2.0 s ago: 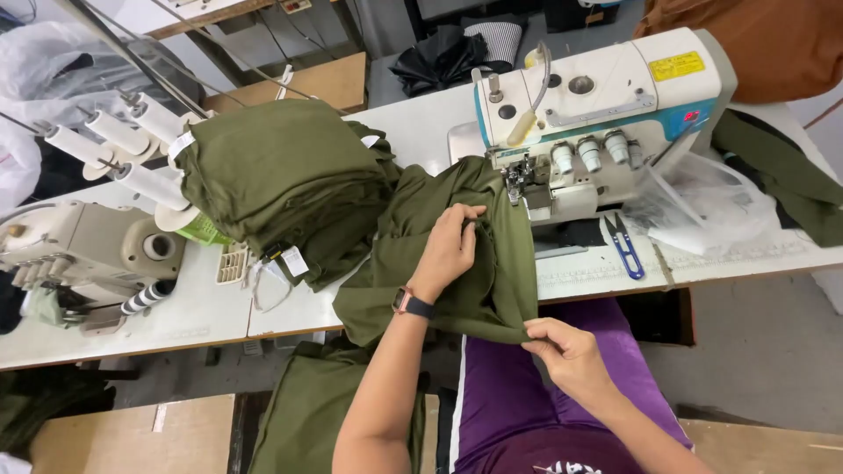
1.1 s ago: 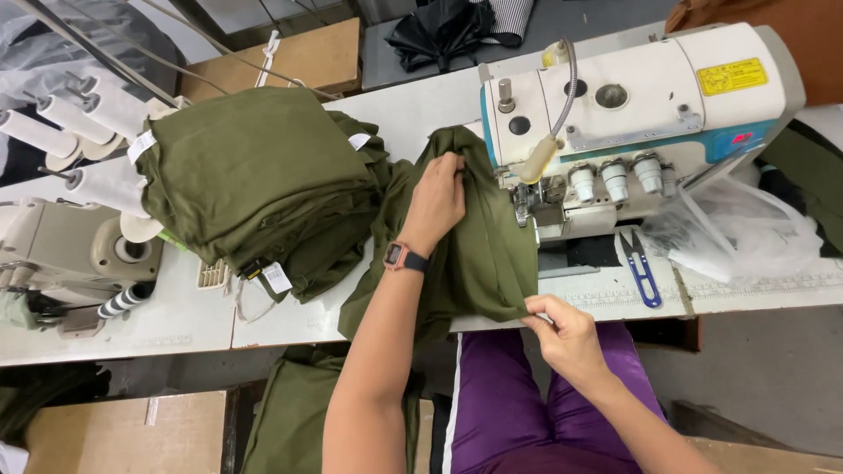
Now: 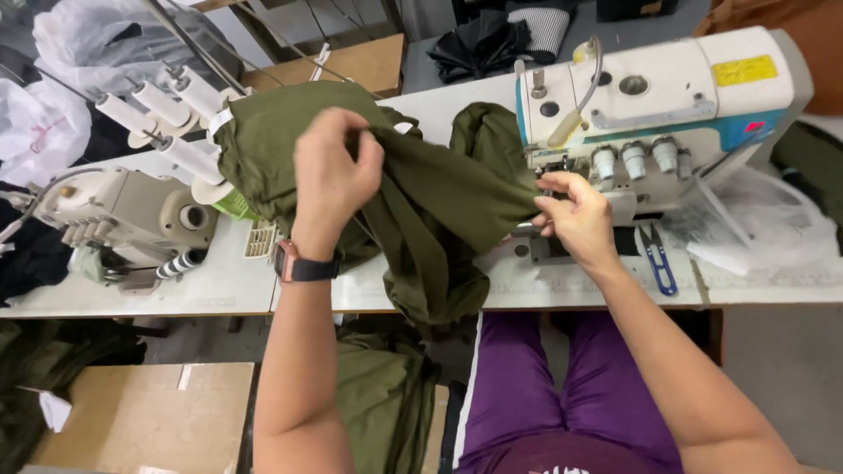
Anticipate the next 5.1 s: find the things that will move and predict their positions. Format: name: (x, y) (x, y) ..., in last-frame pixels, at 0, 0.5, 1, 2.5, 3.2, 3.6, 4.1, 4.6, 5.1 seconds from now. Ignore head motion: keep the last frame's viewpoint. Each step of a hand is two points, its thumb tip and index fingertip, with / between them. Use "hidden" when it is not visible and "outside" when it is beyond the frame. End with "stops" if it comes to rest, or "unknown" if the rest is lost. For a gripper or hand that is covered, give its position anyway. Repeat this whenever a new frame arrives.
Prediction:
olive green garment: (441, 211) (471, 239) (483, 257) (474, 226) (474, 210) stops
left hand: (366, 133)/(363, 127) (454, 337)/(473, 325) (531, 429)/(533, 427) (537, 283)/(536, 284) (549, 219)/(546, 215) (548, 218)/(545, 217) (548, 216)/(543, 215) (551, 221)/(552, 222) (553, 218)/(554, 206)
right hand: (541, 198)/(542, 178) (572, 231)/(560, 231) (553, 266)/(542, 257) (547, 255)/(540, 240) (541, 250)/(532, 231) (561, 243)/(553, 221) (564, 231)/(550, 217) (575, 236)/(559, 213) (579, 254)/(574, 239)

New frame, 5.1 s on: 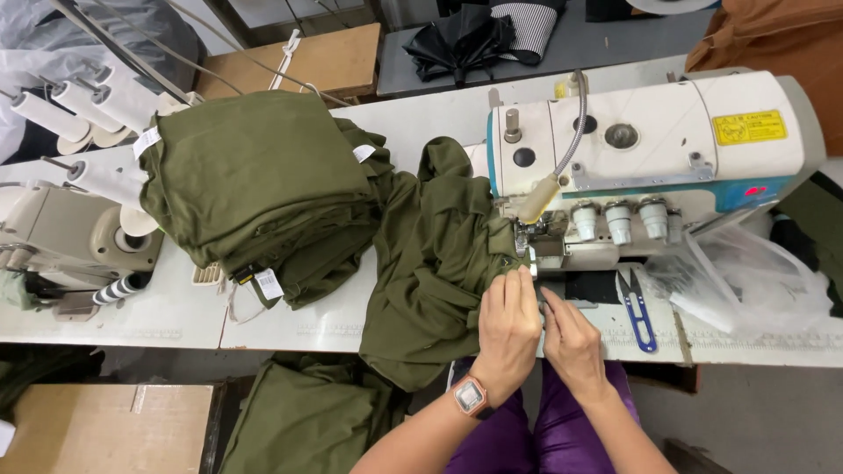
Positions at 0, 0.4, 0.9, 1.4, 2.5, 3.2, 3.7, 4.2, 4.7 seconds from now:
left hand: (522, 280)/(523, 267) (523, 281)/(521, 267) (521, 275)/(521, 267) (521, 282)/(523, 279) (530, 283)/(529, 281) (525, 288)/(534, 285) (515, 287)/(531, 282) stops
right hand: (551, 308)/(546, 291) (544, 305)/(539, 298) (544, 304)/(535, 306) (540, 302)/(535, 297) (541, 273)/(545, 277) (537, 266)/(540, 273) (537, 262)/(542, 274) stops

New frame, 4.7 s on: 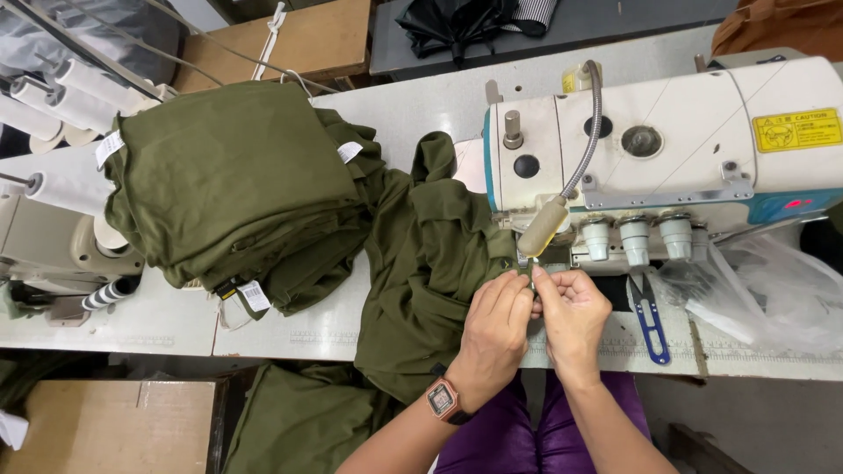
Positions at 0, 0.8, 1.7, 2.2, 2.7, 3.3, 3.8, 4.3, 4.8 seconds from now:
olive green garment: (429, 266) (426, 269) (433, 306) (469, 307) (462, 363) (461, 378) (485, 373) (493, 387) (478, 403)
left hand: (520, 301)/(529, 296) (522, 294)/(529, 286) (432, 439)/(448, 415) (393, 311)/(403, 294) (356, 420)/(335, 441) (389, 355)/(393, 336) (406, 372)/(413, 364) (525, 369)/(531, 366) (506, 412)/(509, 405)
right hand: (536, 268)/(541, 284) (542, 281)/(544, 295) (480, 351)/(469, 348) unknown

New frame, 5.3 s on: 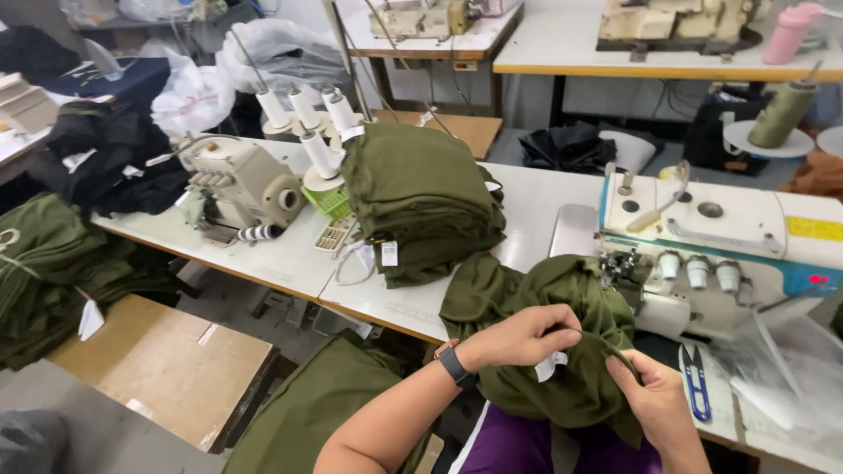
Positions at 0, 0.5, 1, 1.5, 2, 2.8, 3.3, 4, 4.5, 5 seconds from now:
olive green garment: (553, 342) (548, 349) (552, 345) (554, 338) (558, 338) (553, 344) (556, 342) (535, 320) (489, 244) (465, 195)
left hand: (579, 334)/(569, 344) (576, 358)/(572, 355) (567, 374)/(568, 361) (563, 358)/(555, 351) (557, 335)/(555, 335) (564, 360)/(553, 357) (559, 353)/(560, 353) (489, 177)/(489, 186) (440, 63)/(430, 86) outside
right hand: (607, 359)/(599, 365) (598, 368)/(588, 364) (605, 375)/(599, 368) (606, 370)/(599, 364) (607, 367)/(603, 360) (609, 379)/(608, 371) (603, 377)/(597, 369) (592, 385)/(593, 373) (484, 386)/(535, 337) (501, 276)/(505, 266)

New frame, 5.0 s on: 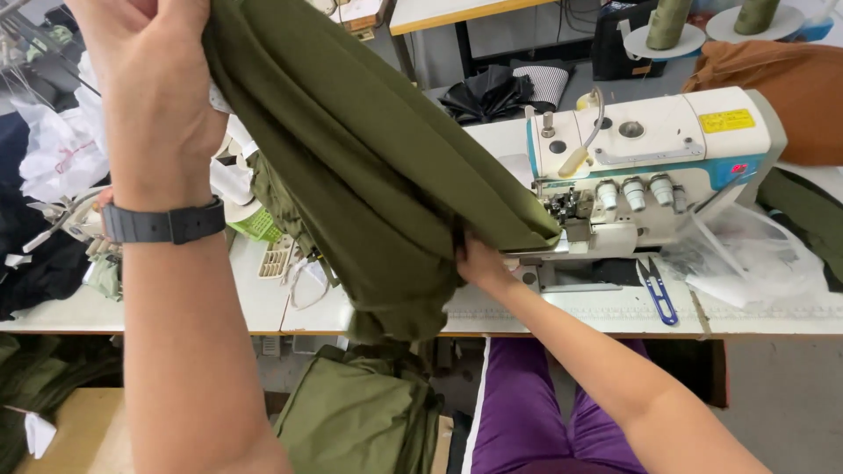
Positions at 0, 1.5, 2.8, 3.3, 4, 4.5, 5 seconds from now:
olive green garment: (389, 184) (351, 301) (364, 293) (488, 291) (502, 289) (504, 286) (499, 277)
left hand: outside (126, 264)/(148, 273) (155, 284)/(172, 293) (431, 256)/(442, 257) (522, 266)/(537, 259) (516, 259)/(524, 259) (520, 241)/(517, 250)
right hand: (456, 249)/(457, 238) (449, 247)/(449, 251) (445, 257)/(442, 258) (548, 362)/(539, 362) (537, 378)/(533, 382) (552, 371)/(541, 380) (547, 347)/(534, 357)

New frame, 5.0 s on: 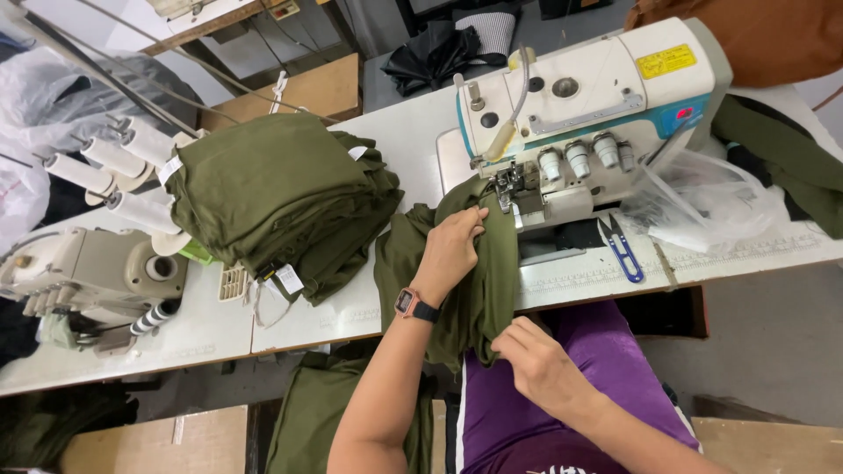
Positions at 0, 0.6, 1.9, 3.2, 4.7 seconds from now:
olive green garment: (454, 273) (459, 270) (455, 262) (400, 295) (421, 289)
left hand: (474, 226)/(470, 238) (474, 225)/(477, 229) (483, 223)/(479, 229) (273, 260)/(278, 273) (399, 195)/(402, 210)
right hand: (511, 341)/(499, 355) (517, 335)/(513, 342) (514, 303)/(507, 307) (491, 222)/(484, 209) (464, 320)/(483, 288)

